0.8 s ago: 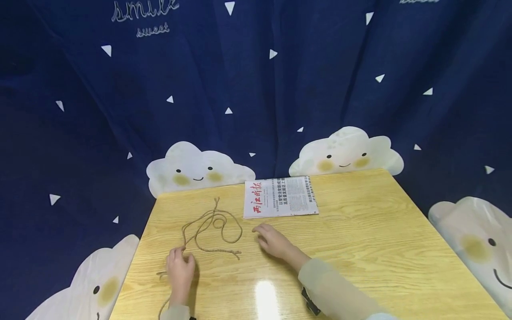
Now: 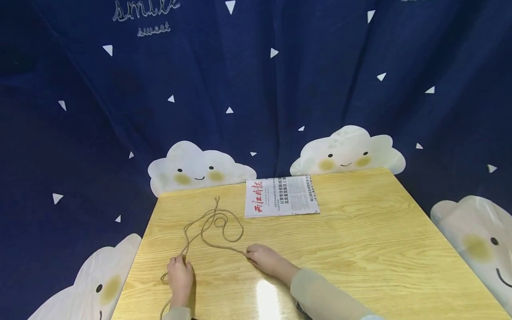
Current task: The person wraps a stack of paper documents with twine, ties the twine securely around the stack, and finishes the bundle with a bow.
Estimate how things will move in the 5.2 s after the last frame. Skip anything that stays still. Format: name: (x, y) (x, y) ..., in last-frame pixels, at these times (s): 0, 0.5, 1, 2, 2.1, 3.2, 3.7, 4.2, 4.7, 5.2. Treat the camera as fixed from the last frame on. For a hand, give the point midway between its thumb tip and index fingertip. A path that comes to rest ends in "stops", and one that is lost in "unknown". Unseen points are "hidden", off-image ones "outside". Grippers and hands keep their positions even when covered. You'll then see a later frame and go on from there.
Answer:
brown twine: (202, 235) (206, 232) (227, 229) (248, 218) (248, 218) (249, 218) (257, 223) (272, 222) (278, 221) (278, 219)
left hand: (189, 259) (193, 260) (195, 257) (197, 252) (197, 250) (199, 241) (205, 232) (226, 238) (235, 240) (242, 236)
right hand: (248, 258) (259, 255) (299, 247) unknown

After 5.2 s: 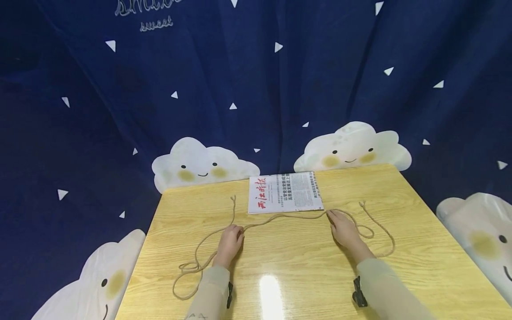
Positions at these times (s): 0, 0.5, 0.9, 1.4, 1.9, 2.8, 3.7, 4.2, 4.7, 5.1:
brown twine: (282, 216) (282, 219) (284, 226) (285, 227) (285, 224) stops
left hand: (245, 232) (245, 235) (244, 233) (234, 231) (231, 230) (229, 229) (231, 224) (245, 212) (253, 207) (256, 206)
right hand: (332, 216) (330, 217) (336, 225) (343, 225) (343, 222) (343, 220) (342, 219) (332, 206) (324, 204) (320, 205)

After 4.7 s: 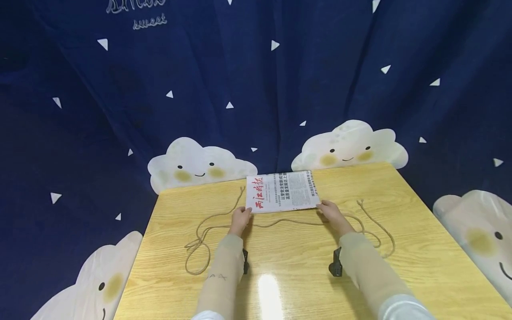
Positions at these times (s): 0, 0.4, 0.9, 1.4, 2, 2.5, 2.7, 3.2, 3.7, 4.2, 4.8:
stack of folded newspapers: (282, 191) (285, 190) (286, 190) (286, 189) (285, 190) (288, 200) (287, 199) (283, 202) (282, 209) (289, 227) (287, 225)
left hand: (251, 207) (254, 206) (255, 208) (257, 207) (258, 206) (255, 213) (255, 211) (276, 215) (272, 218) (268, 226) (263, 223)

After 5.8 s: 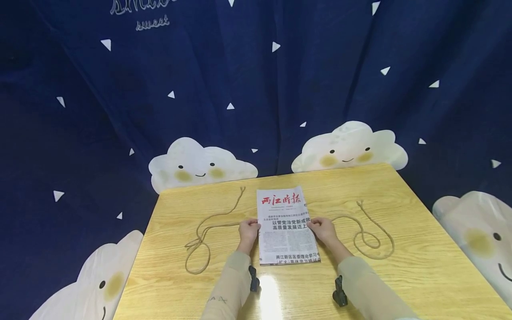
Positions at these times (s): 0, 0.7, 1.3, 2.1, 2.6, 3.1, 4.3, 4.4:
brown twine: (284, 222) (284, 222) (283, 224) (283, 224) (255, 225) (255, 224) (276, 216) (276, 216)
left hand: (261, 223) (260, 223) (260, 224) (252, 223) (233, 229) (234, 227) (280, 220) (278, 222)

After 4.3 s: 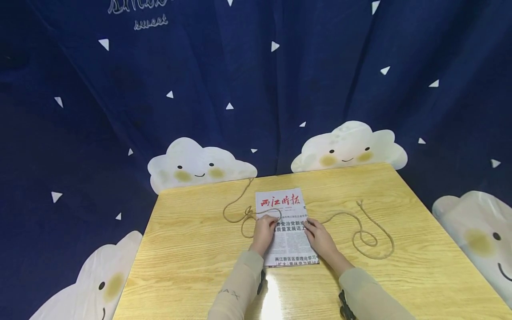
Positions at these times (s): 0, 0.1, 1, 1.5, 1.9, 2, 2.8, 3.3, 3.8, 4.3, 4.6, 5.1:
brown twine: (276, 216) (276, 216) (272, 224) (272, 223) (265, 219) (265, 217) (266, 205) (267, 204) (281, 211) (284, 213) stops
left hand: (280, 220) (277, 222) (273, 221) (275, 228) (271, 219) (271, 214) (278, 191) (281, 189) (295, 205) (284, 218) (276, 222) (263, 221)

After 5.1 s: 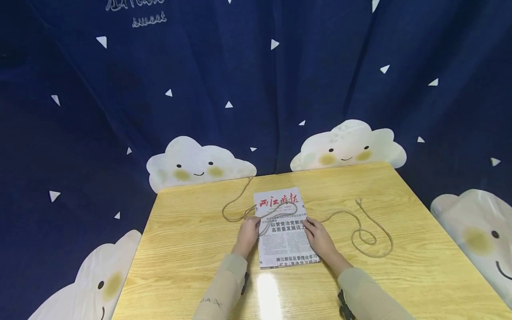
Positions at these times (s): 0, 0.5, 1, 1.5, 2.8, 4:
brown twine: (282, 214) (283, 216) (284, 214) (290, 217) (308, 216) (321, 211)
right hand: (306, 225) (305, 225) (285, 220) (291, 230) (346, 197) (355, 184)

